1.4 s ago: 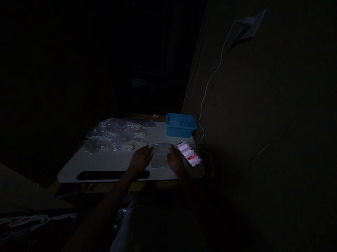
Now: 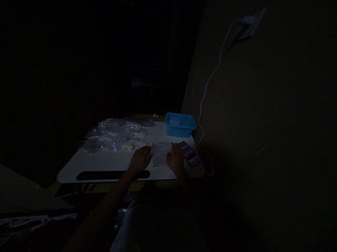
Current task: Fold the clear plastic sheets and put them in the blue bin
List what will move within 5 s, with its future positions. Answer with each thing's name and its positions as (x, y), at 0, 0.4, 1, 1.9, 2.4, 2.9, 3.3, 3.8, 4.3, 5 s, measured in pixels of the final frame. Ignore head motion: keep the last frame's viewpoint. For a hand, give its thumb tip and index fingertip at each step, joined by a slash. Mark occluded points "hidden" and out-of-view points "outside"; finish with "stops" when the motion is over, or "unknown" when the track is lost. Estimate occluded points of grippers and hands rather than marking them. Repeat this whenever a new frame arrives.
clear plastic sheet: (161, 154) (161, 154) (160, 154) (159, 155) (159, 156) (159, 157) (159, 158) (159, 159) stops
right hand: (169, 153)/(172, 143) (169, 153)/(171, 144) (169, 154)/(170, 145) (169, 155)/(168, 146) stops

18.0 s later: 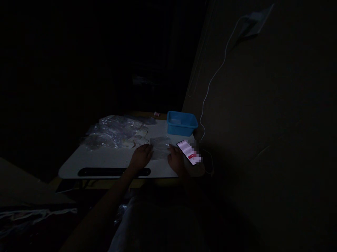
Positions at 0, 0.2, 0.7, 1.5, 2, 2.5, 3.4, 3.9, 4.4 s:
clear plastic sheet: (161, 148) (161, 148) (159, 147) (160, 146) (160, 146) (159, 146) (161, 146) (162, 157) (162, 163)
left hand: (152, 152)/(153, 146) (152, 152)/(153, 148) (151, 153)/(151, 148) (152, 154)/(151, 148) (153, 155)/(151, 148) (153, 155)/(152, 148) (151, 154)/(154, 150) (153, 180)/(157, 167) (149, 175)/(154, 171)
right hand: (170, 155)/(168, 144) (170, 155)/(167, 145) (169, 155)/(166, 145) (171, 154)/(169, 145) (170, 155)/(168, 146) (170, 155)/(168, 147) (173, 154)/(171, 149) (178, 169)/(172, 163) (176, 180)/(172, 166)

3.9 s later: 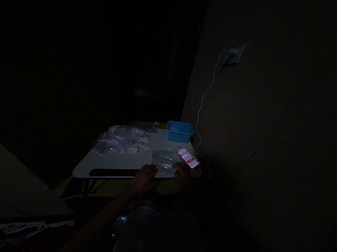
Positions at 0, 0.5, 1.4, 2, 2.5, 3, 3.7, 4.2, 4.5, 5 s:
left hand: (155, 181)/(159, 170) (152, 176)/(157, 174) (152, 168)/(153, 166) (151, 160)/(151, 156) (157, 166)/(158, 159) (157, 160)/(159, 155) (156, 164)/(157, 155) (154, 164)/(155, 155) (155, 163)/(153, 155) (156, 162)/(152, 154)
right hand: (178, 172)/(173, 166) (176, 182)/(172, 169) (171, 169)/(168, 164) (173, 165)/(172, 158) (174, 162)/(174, 156) (174, 161)/(173, 156) (156, 166)/(155, 157) (154, 167)/(153, 158) (156, 165)/(155, 158) (164, 161)/(166, 154)

